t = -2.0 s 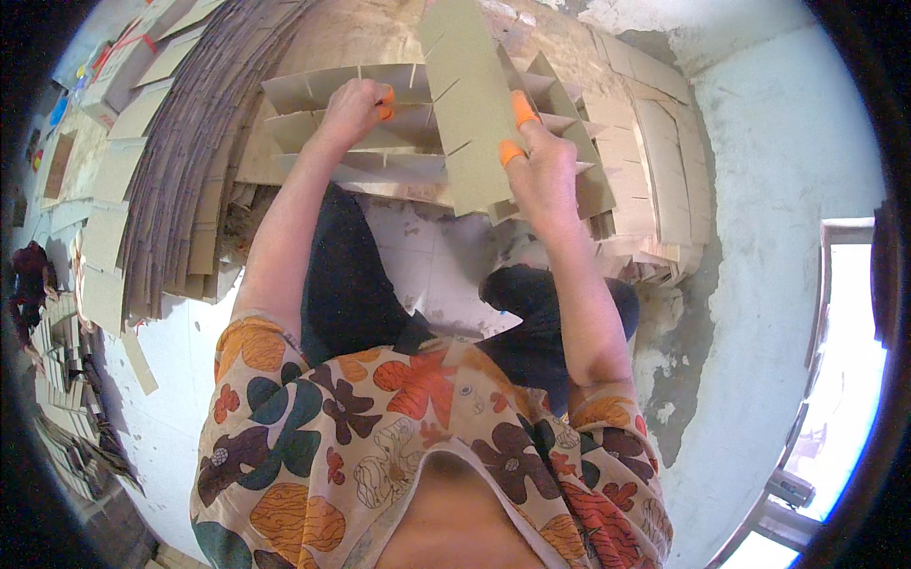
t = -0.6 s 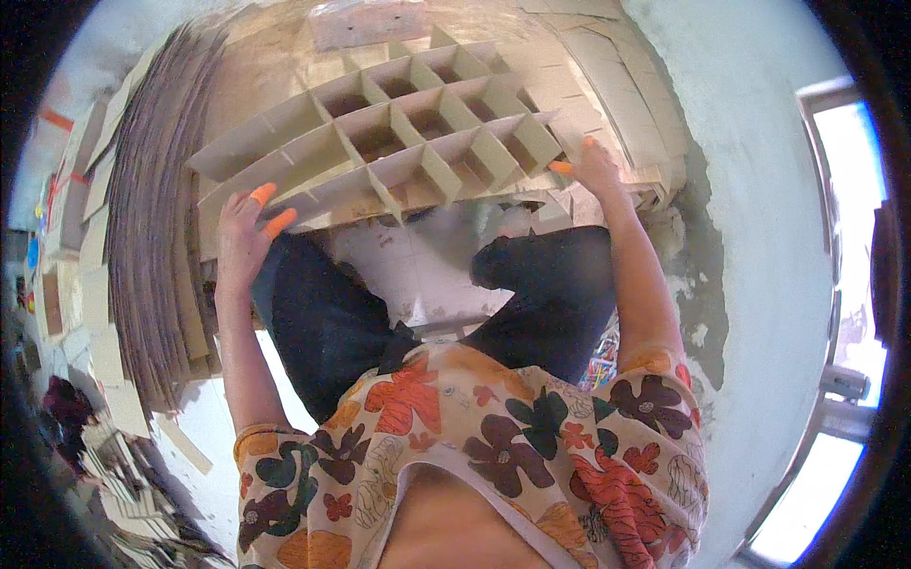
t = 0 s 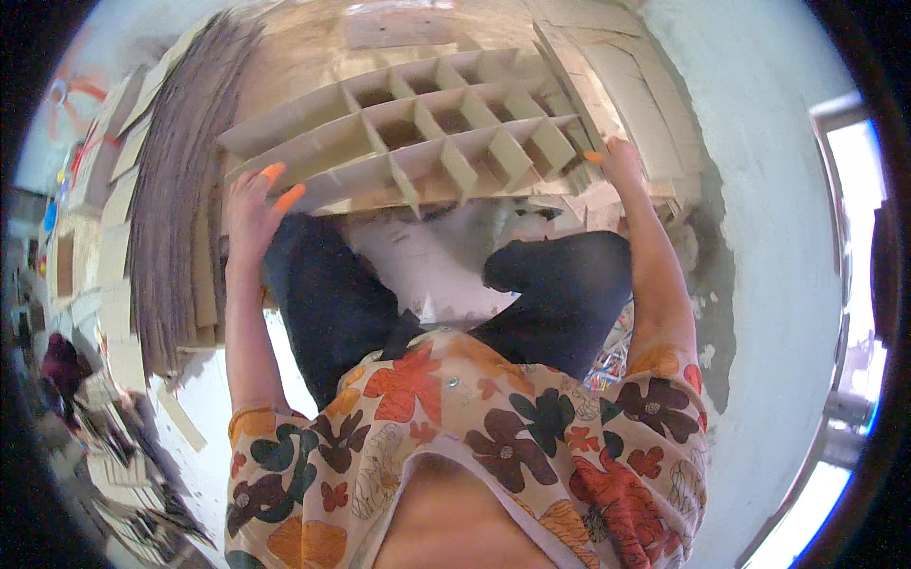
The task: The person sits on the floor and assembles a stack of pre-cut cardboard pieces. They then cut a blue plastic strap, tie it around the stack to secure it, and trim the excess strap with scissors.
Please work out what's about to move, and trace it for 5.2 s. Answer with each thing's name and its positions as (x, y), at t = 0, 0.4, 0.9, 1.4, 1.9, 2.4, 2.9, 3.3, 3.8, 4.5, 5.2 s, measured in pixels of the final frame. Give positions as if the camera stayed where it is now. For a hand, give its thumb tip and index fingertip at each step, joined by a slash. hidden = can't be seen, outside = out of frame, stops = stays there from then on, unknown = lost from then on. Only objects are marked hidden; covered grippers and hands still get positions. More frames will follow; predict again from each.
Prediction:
cardboard divider grid: (413, 128) (369, 144) (405, 134) (394, 128) (395, 130) (429, 127) (410, 129) (406, 125) (397, 134) (388, 126) (380, 128)
slotted cardboard strip: (589, 100) (492, 50) (336, 121) (324, 135) (329, 153) (329, 153) (329, 153) hidden hidden hidden hidden
slotted cardboard strip: hidden hidden hidden hidden hidden (600, 113) (595, 69) (285, 133) (261, 142) (261, 146) (275, 160)
left hand: (295, 190)/(279, 166) (300, 193)/(288, 173) (320, 181)/(313, 176) (320, 181)/(315, 173) (316, 180)/(312, 173) (320, 183)/(316, 170) (280, 193)/(260, 169) (267, 196)/(260, 188) (269, 192)/(266, 186) (272, 190)/(266, 183) (272, 173)/(267, 162)
right hand: (593, 154)/(607, 155) (521, 110)/(545, 43) (367, 151)/(364, 105) (348, 158)/(342, 129) (466, 97)/(471, 81) (598, 167)/(612, 163) (617, 89)/(630, 56) (339, 157)/(328, 116) (307, 163)/(309, 156) (300, 169)/(301, 161) (307, 187)/(306, 179)

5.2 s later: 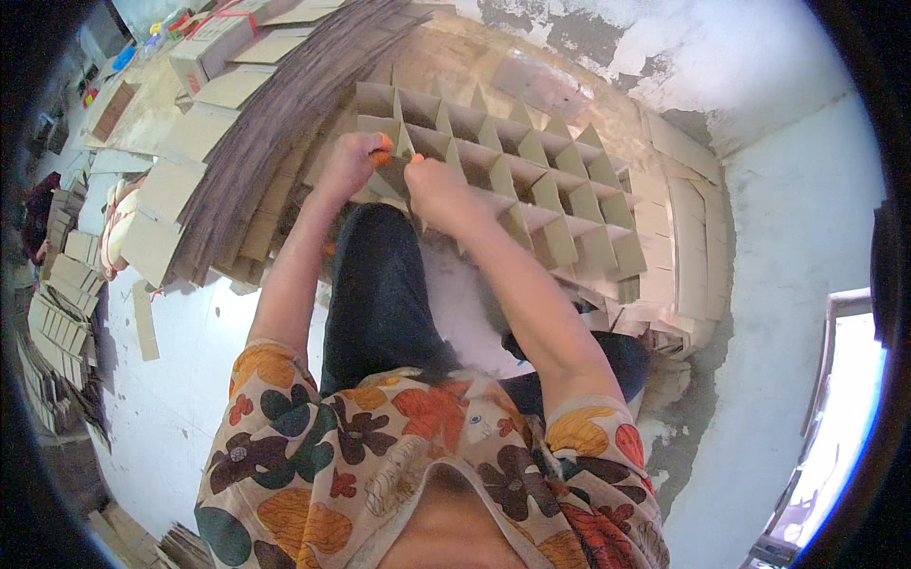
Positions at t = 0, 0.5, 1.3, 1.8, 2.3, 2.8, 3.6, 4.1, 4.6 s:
cardboard divider grid: (501, 174) (500, 177) (297, 48) hidden hidden hidden hidden hidden hidden
stack of slotted cardboard strips: (651, 242) (651, 242) (651, 242) (651, 242) (656, 238) (659, 244) (670, 255) (674, 253) (677, 268)
left hand: (387, 157)/(388, 145) (419, 177)/(448, 112) (223, 73)/(232, 47) (398, 122)/(392, 92) (602, 256)/(595, 255) (628, 267)/(613, 264) (616, 292)/(611, 285) (595, 296)/(590, 282) (611, 257)/(604, 254)
right hand: (420, 190)/(420, 181) (533, 154)/(563, 152) (706, 280)/(726, 280) (660, 281)/(652, 294) (662, 276)/(664, 300) (642, 281)/(644, 302) (646, 303)/(680, 295) (647, 306)/(680, 291) (659, 306)/(684, 295)

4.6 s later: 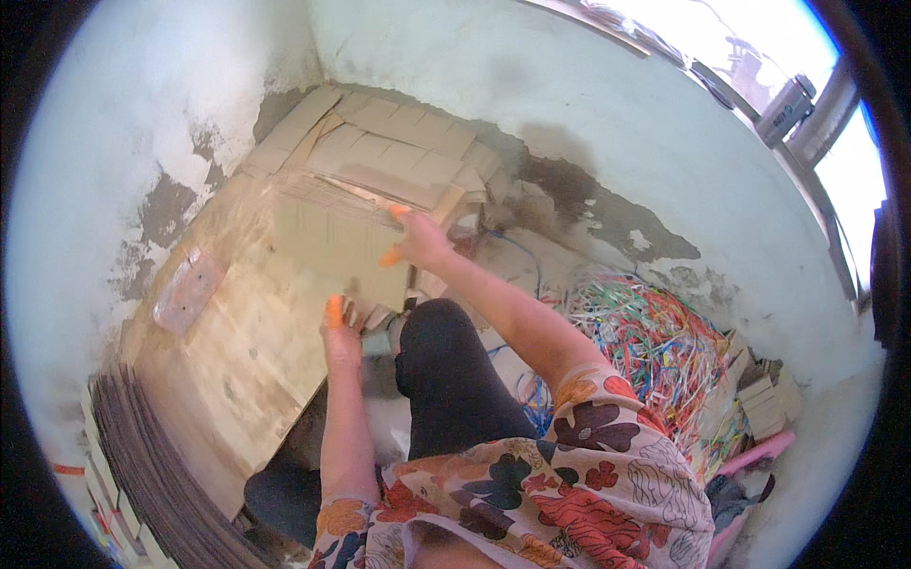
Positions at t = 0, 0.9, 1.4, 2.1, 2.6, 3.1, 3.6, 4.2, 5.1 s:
stack of slotted cardboard strips: (342, 245) (298, 285) (261, 271) (285, 217) (276, 168) (268, 152) stops
left hand: (329, 301)/(336, 294) (324, 340)/(295, 317) (288, 291)/(278, 285) (315, 307)/(286, 298) (328, 329)/(301, 320) (334, 334)/(306, 322) (283, 334)/(276, 324) (360, 484)/(336, 446) (400, 518)/(392, 506)
right hand: (391, 262)/(396, 217) (365, 328)/(346, 290) (349, 275)/(356, 246) (363, 233)/(364, 222) (314, 187)/(321, 184) (255, 206)/(252, 206) (275, 296)/(274, 283) (317, 453)/(300, 448) (373, 516)/(358, 516)

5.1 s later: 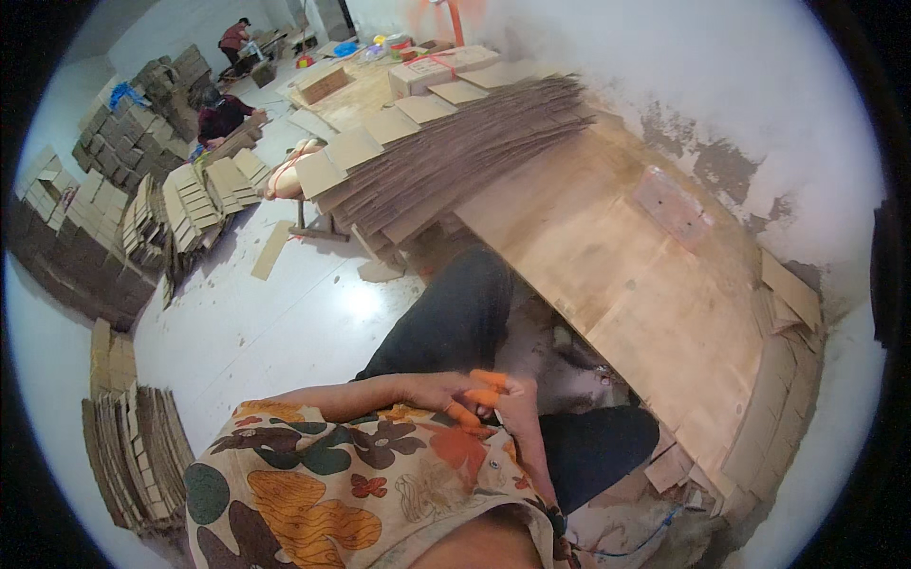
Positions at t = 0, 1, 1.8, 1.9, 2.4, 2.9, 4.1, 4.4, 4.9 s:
left hand: (473, 425)/(484, 416) (416, 433)/(431, 425) (402, 428)/(405, 419) (401, 426)/(403, 417) (389, 401)/(390, 386) (372, 408)/(355, 366) (383, 408)/(377, 390) (385, 403)/(353, 356) (384, 402)/(354, 359)
right hand: (474, 392)/(474, 372) (422, 412)/(417, 404) (404, 415)/(402, 403) (404, 412)/(403, 403) (387, 383)/(386, 378) (376, 396)/(375, 397) (386, 382)/(382, 390) (374, 386)/(365, 394) (381, 411)/(378, 404)

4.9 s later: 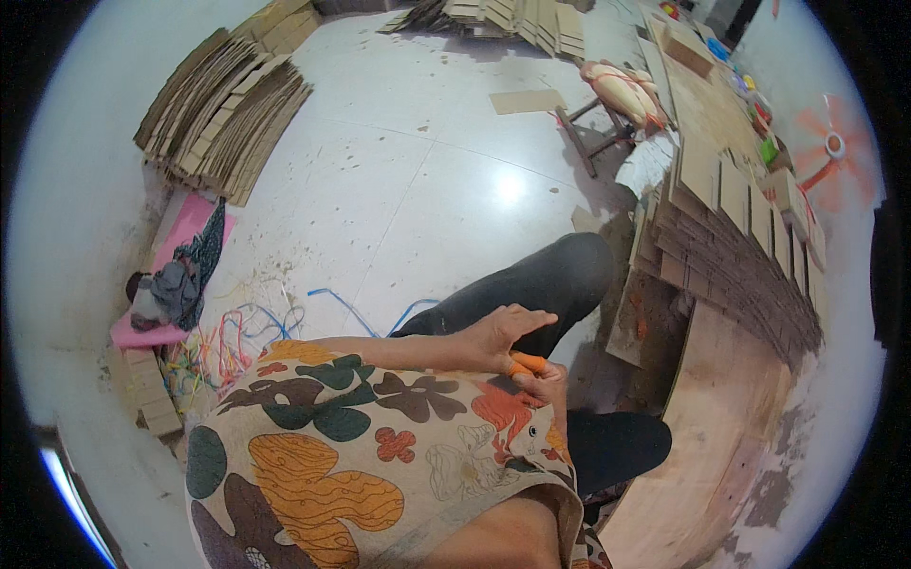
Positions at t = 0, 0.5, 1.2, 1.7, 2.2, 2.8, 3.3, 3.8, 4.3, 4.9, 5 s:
left hand: (531, 377)/(552, 317) (538, 370)/(562, 316) (525, 358)/(547, 320) (530, 366)/(547, 352) (530, 357)/(536, 347) (538, 355)/(551, 349) (598, 366)/(629, 346) (625, 329)/(650, 312) (599, 248)/(604, 236) stops
right hand: (513, 372)/(511, 357) (517, 362)/(514, 354) (515, 354)/(511, 338) (520, 370)/(511, 351) (528, 364)/(512, 353) (562, 340)/(542, 330) (602, 317)/(617, 317) (627, 321)/(628, 303) (650, 338)/(648, 333) (630, 302)/(637, 295) (627, 307)/(644, 302)

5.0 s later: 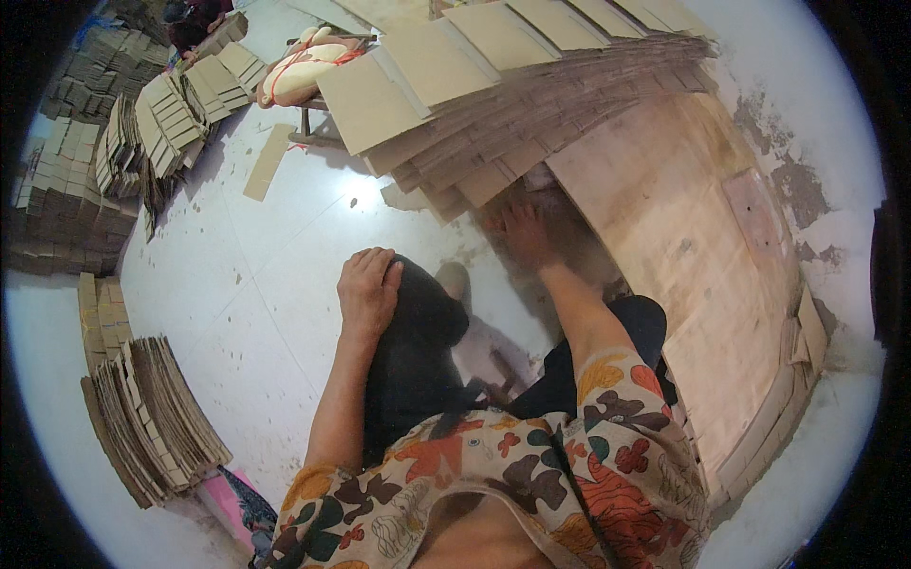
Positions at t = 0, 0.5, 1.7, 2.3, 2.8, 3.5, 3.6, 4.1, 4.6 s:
right hand: (498, 228)/(507, 206) (524, 220)/(520, 196) unknown

